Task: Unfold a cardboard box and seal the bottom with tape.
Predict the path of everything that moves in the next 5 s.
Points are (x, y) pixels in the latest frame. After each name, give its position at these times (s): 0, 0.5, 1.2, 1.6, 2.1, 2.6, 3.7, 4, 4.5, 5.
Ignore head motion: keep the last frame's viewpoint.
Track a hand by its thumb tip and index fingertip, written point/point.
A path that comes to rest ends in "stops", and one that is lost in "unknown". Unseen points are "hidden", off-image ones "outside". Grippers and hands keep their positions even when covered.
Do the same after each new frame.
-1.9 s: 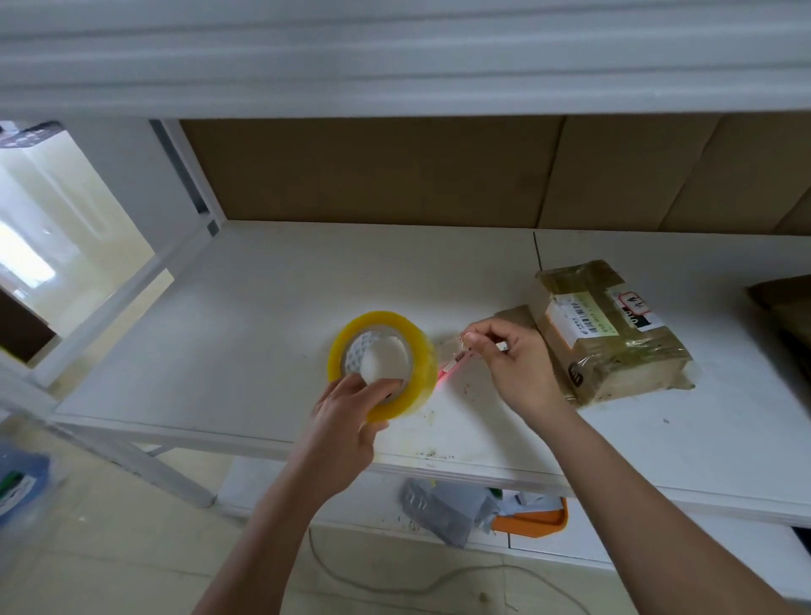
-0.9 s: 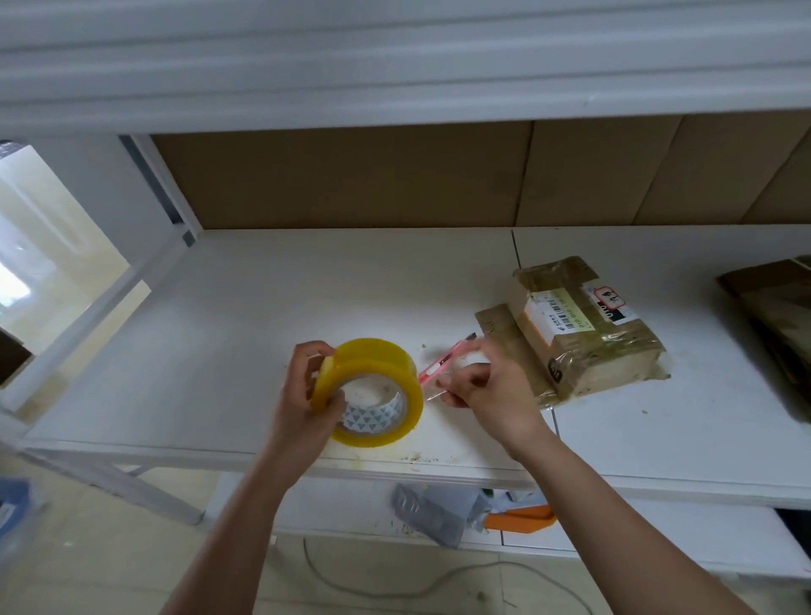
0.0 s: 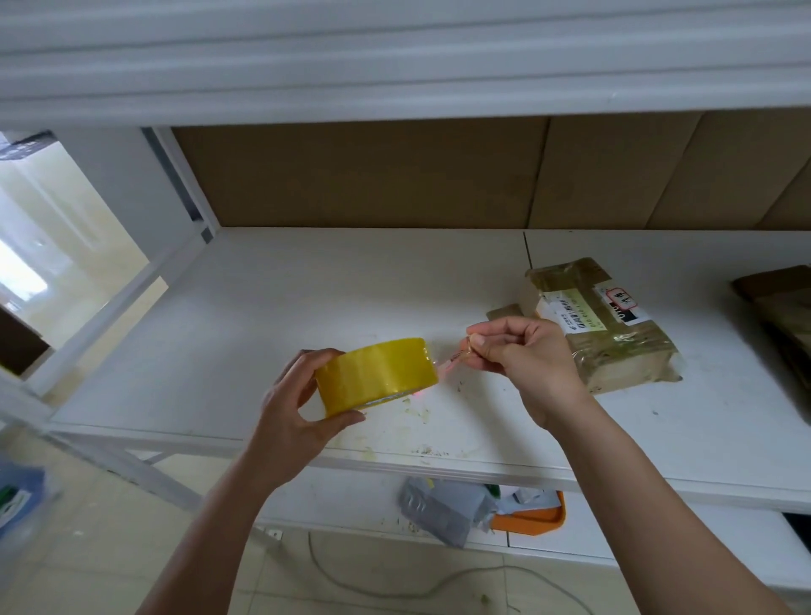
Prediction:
yellow packing tape roll: (375, 377) (333, 376) (283, 364) (287, 357) (303, 361) stops
small labeled cardboard box: (593, 330) (593, 330) (593, 330) (593, 330) (593, 330) (581, 333) (592, 354) stops
left hand: (364, 417)/(346, 359) (315, 401)/(328, 342) (306, 376)/(322, 306) (339, 373)/(354, 332) (335, 346)/(365, 307) (547, 360)/(574, 335) (551, 376)/(563, 391) (551, 383)/(547, 350) (604, 399)/(602, 372) (600, 394)/(604, 377)
right hand: (475, 342)/(472, 336) (477, 341)/(476, 334) (414, 354)/(408, 343) (419, 370)/(405, 350) (512, 373)/(470, 353) (674, 341)/(652, 320) (668, 383)/(655, 371) (671, 391)/(658, 370) (623, 408)/(634, 379) (625, 398)/(632, 384)

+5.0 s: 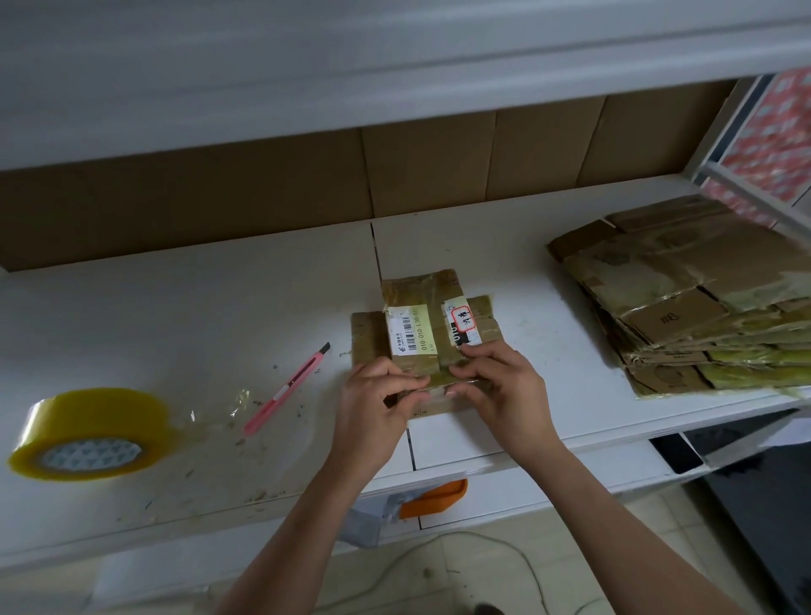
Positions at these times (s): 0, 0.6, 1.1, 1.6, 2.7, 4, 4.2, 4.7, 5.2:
yellow packing tape roll: (93, 435) (93, 435) (93, 435) (93, 435) (93, 435) (93, 435) (93, 435) (93, 435) (109, 433)
small labeled cardboard box: (428, 341) (429, 342) (428, 344) (429, 343) (439, 352) (384, 350) stops
left hand: (425, 390)/(426, 372) (411, 388)/(427, 370) (406, 405)/(423, 374) (416, 399)/(423, 376) (375, 332)/(361, 299) (364, 404)/(363, 384) (362, 403)/(364, 386) (343, 393)/(355, 382) (113, 405)/(99, 398)
right hand: (450, 387)/(455, 371) (476, 381)/(458, 364) (484, 394)/(466, 368) (472, 391)/(467, 374) (534, 351)/(505, 341) (420, 390)/(413, 384) (416, 388)/(415, 382) (421, 388)/(422, 389) (259, 408)/(240, 408)

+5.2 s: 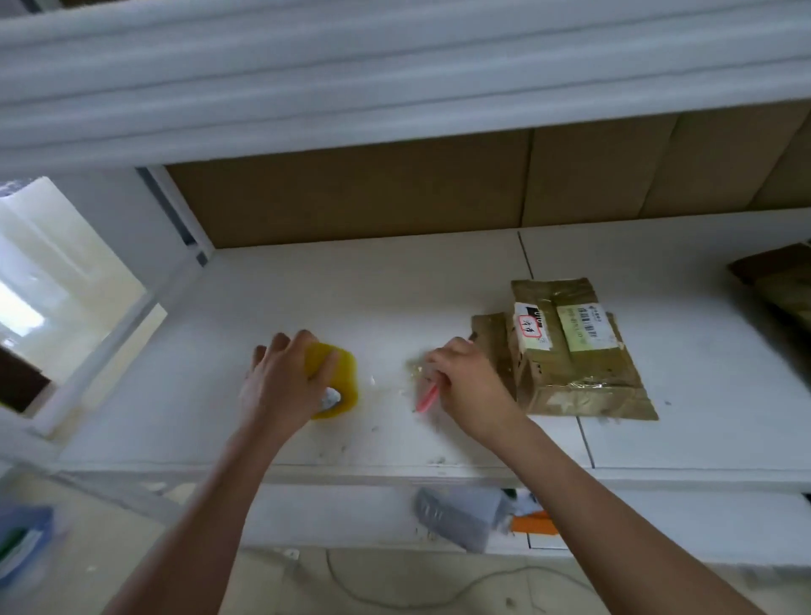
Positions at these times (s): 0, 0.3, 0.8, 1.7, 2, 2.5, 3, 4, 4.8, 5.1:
yellow packing tape roll: (319, 380) (310, 384) (300, 381) (307, 381) (304, 373) (374, 342) (493, 382) stops
left hand: (333, 355)/(316, 349) (327, 358)/(309, 354) (313, 350)/(298, 351) (345, 388)/(336, 341) (329, 375)/(317, 336) (389, 350)/(371, 306) (517, 390)/(505, 343) (512, 398)/(508, 349) (516, 391)/(509, 345) (518, 390)/(508, 343)
right hand: (444, 380)/(426, 378) (419, 376)/(423, 366) (432, 345)/(428, 345) (431, 375)/(415, 377) (440, 350)/(425, 351) (526, 291)/(526, 301) (675, 362)/(665, 372) (627, 395)/(623, 396) (641, 436)/(601, 388) (623, 438)/(593, 372)

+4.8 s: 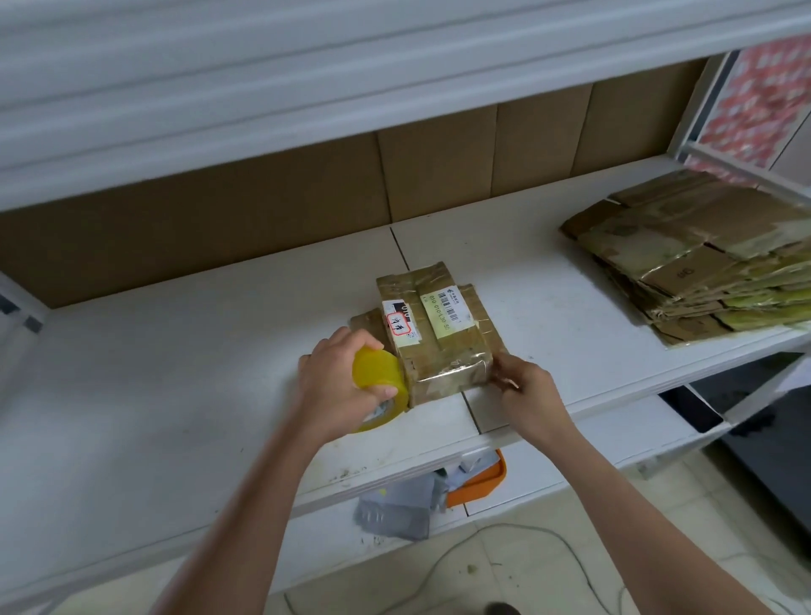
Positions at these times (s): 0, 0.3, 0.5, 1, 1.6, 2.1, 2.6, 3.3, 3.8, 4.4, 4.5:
yellow packing tape roll: (375, 387) (375, 387) (375, 387) (367, 388) (332, 422) (335, 420) (347, 415) stops
small labeled cardboard box: (435, 334) (435, 334) (435, 334) (429, 333) (422, 332) (414, 331) (411, 326) (403, 327) (400, 331) (388, 340) (388, 340)
pink utility knife: (328, 389) (328, 389) (328, 389) (328, 389) (328, 389) (328, 389) (332, 370) (314, 386) (291, 387) (374, 333) (402, 339)
left hand: (399, 385)/(382, 344) (400, 384)/(382, 342) (401, 386)/(381, 343) (394, 379)/(381, 338) (357, 370)/(340, 397) (350, 367)/(337, 392) (283, 416)/(288, 415) (281, 422)/(279, 420) (268, 429)/(262, 430) (342, 362)/(340, 357) (374, 363)/(372, 362)
right hand: (514, 393)/(476, 360) (499, 399)/(465, 348) (465, 403)/(451, 346) (419, 382)/(410, 353) (418, 367)/(418, 364) (396, 365)/(416, 355) (411, 347)/(415, 359) (407, 349)/(409, 347) (404, 361)/(404, 362) (386, 351)/(371, 311) (396, 348)/(392, 327)

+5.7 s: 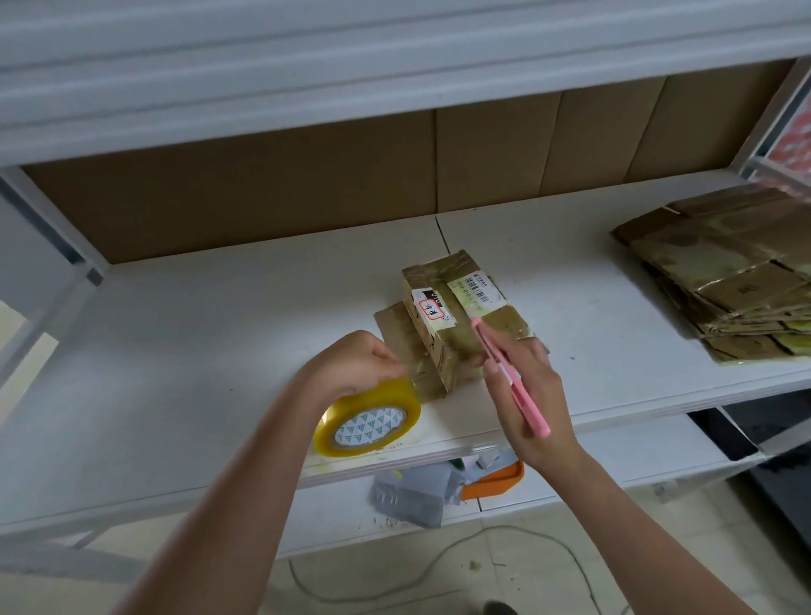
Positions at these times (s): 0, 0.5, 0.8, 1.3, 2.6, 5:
yellow packing tape roll: (367, 416) (359, 413) (360, 412) (356, 410) (328, 414) (228, 433)
small labeled cardboard box: (459, 321) (459, 321) (459, 321) (448, 313) (375, 328) (335, 347)
pink utility knife: (511, 378) (479, 396) (470, 408) (506, 404) (431, 368) (253, 419)
left hand: (408, 361)/(405, 364) (407, 356)/(395, 361) (406, 356)/(399, 358) (408, 358)/(397, 359) (336, 342)/(335, 352) (223, 387)/(205, 357)
right hand: (489, 355)/(477, 324) (448, 369)/(441, 364) (443, 388)/(434, 386) (467, 391)/(462, 403) (398, 339)/(388, 335) (227, 414)/(208, 419)

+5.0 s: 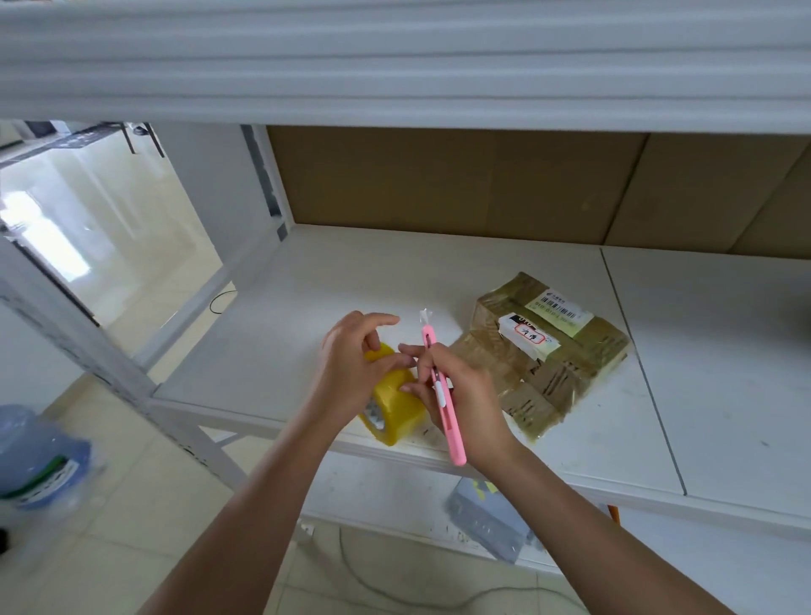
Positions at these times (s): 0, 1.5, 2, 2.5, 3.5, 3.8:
yellow packing tape roll: (390, 396) (405, 374) (408, 374) (409, 374) (401, 375) (396, 374)
pink utility knife: (442, 391) hidden (469, 374) (473, 373) (457, 387) (453, 382)
left hand: (409, 354)/(401, 322) (397, 373)/(403, 347) (381, 400)/(403, 344) (394, 394)/(401, 342) (404, 357)/(407, 372) (399, 361)/(406, 370)

